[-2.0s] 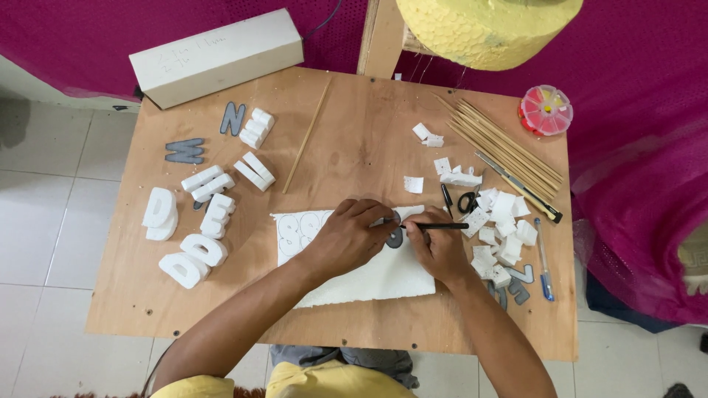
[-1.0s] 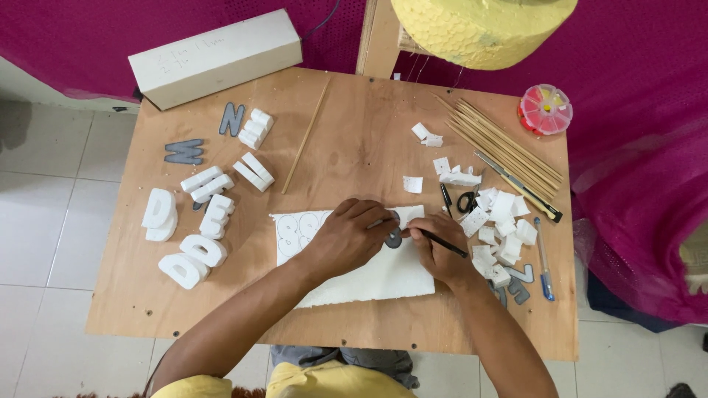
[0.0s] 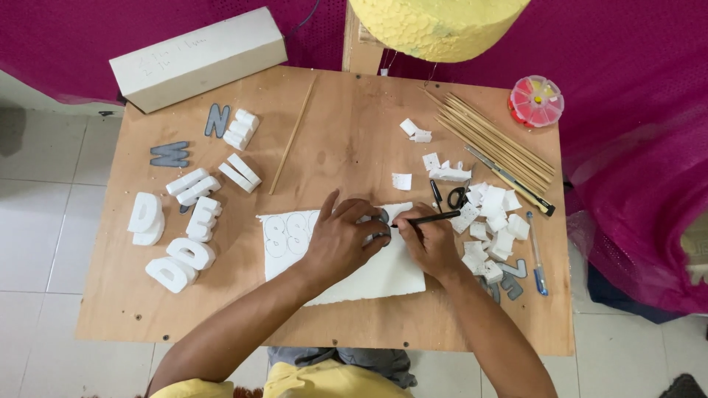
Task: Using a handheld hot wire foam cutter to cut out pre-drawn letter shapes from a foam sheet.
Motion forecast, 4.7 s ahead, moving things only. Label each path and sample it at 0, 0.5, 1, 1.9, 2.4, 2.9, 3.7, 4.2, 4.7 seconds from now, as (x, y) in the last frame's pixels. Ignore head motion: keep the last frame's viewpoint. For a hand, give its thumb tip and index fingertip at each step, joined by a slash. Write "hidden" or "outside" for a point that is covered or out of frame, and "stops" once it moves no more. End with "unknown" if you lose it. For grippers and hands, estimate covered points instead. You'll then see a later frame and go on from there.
black pen: (426, 220) (423, 221) (423, 222) (422, 229) (434, 248) (427, 251) (427, 249) (429, 247) (432, 240)
right hand: (399, 216)/(392, 222) (395, 217)/(392, 222) (396, 218)/(392, 223) (395, 226)/(394, 234) (403, 249)/(396, 250) (394, 249)/(387, 250) (395, 250)/(388, 250) (398, 247)/(391, 248) (400, 242)/(395, 243)

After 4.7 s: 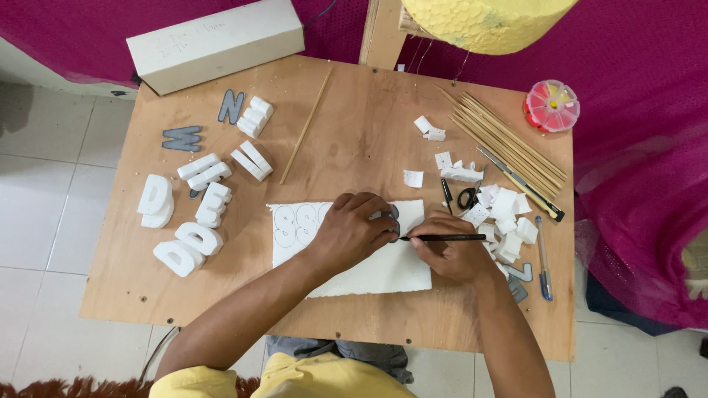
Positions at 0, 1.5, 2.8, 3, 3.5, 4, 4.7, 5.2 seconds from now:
black pen: (442, 238) (445, 241) (431, 261) (429, 260) (419, 262) (412, 265) (414, 272) (420, 272)
left hand: (392, 236)/(390, 228) (392, 236)/(389, 228) (391, 236)/(391, 229) (386, 232)/(390, 228) (381, 231)/(391, 229) stops
right hand: (410, 238)/(405, 239) (413, 236)/(408, 237) (397, 247)/(393, 249) (395, 248)/(391, 247) (384, 245)/(384, 245) (382, 246)/(381, 244) (384, 253)/(382, 249) (386, 255)/(387, 254)

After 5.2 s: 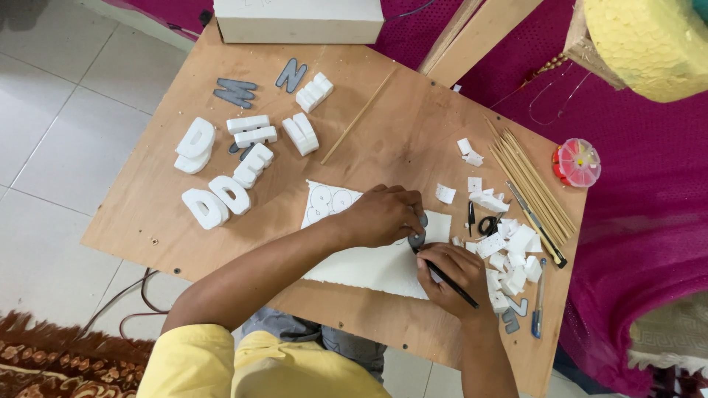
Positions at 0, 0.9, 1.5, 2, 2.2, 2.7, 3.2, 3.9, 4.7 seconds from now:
black pen: (448, 281) (482, 275) (481, 256) (456, 238) (455, 238) (450, 240) (451, 239) (453, 239) (475, 251)
right hand: (418, 257)/(418, 256) (467, 247)/(452, 236) (466, 240)/(438, 235) (432, 228)/(419, 234) (431, 228)/(421, 235) (429, 229)/(420, 238) (430, 228)/(421, 236) (433, 227)/(423, 233) (456, 238)/(437, 239)

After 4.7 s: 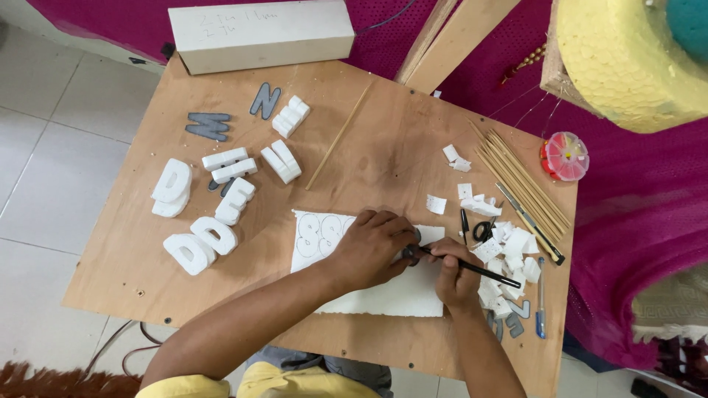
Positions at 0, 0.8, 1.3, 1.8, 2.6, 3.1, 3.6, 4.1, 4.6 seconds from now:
black pen: (470, 266) (460, 253) (456, 256) (453, 259) stops
left hand: (406, 260)/(411, 242) (404, 251)/(411, 237) (406, 243)/(413, 234) (407, 242)/(413, 234) (406, 243)/(414, 234) (406, 243)/(413, 236) (407, 243)/(414, 235) (405, 243)/(419, 224) (405, 244)/(419, 215)
right hand: (450, 255)/(431, 255) (436, 242)/(421, 249) (428, 245)/(418, 250) stops

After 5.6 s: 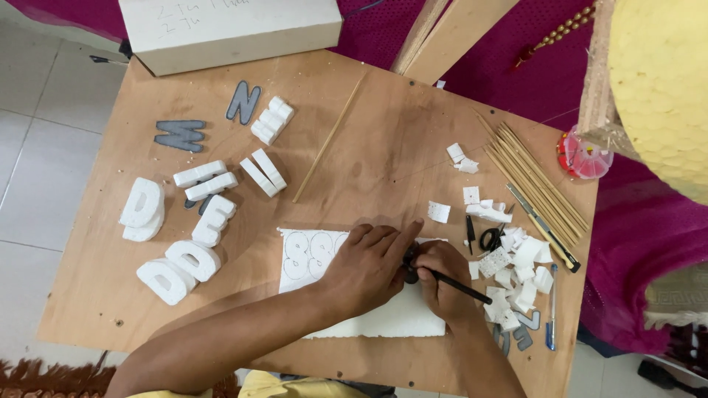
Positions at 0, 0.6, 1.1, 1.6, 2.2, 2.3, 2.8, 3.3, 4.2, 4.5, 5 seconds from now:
black pen: (450, 282) (447, 286) (448, 284) (448, 284) (448, 281) (448, 282) (447, 281) (447, 281) (474, 270) (472, 265) (472, 244)
left hand: (401, 268)/(415, 225) (401, 265)/(417, 224) (401, 268)/(416, 225) (401, 267)/(416, 225) (401, 267)/(416, 225) (401, 267)/(416, 225) (400, 266)/(416, 225) (400, 266)/(416, 226) (403, 267)/(414, 256) (406, 273)/(419, 269) (405, 278)/(416, 267)
right hand: (422, 268)/(412, 263) (414, 272)/(409, 266) (417, 268)/(409, 263) (416, 267)/(409, 262) (418, 264)/(410, 259) (418, 264)/(409, 257) (418, 263)/(409, 256) (418, 262)/(409, 256) (455, 257)/(434, 253) (453, 251)/(432, 249) (456, 235)/(436, 241)

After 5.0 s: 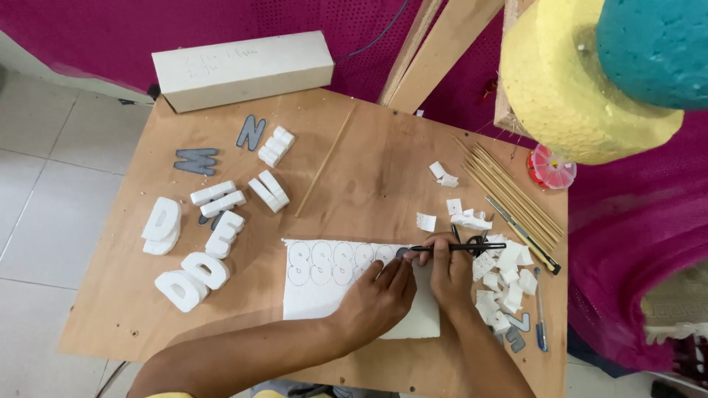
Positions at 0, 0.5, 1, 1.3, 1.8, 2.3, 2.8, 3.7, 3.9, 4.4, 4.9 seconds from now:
black pen: (457, 247) (439, 238) (434, 241) (434, 241) (434, 241) (436, 242) (434, 243) (439, 240) (444, 240) (451, 242) (441, 243)
right hand: (441, 239)/(425, 247) (418, 237)/(409, 250) (412, 240)/(406, 252) (412, 240)/(407, 251) (413, 238)/(407, 248) (414, 238)/(408, 247) (413, 240)/(407, 249) (416, 236)/(409, 245) (423, 233)/(413, 243) (432, 233)/(417, 242) (422, 236)/(412, 245)

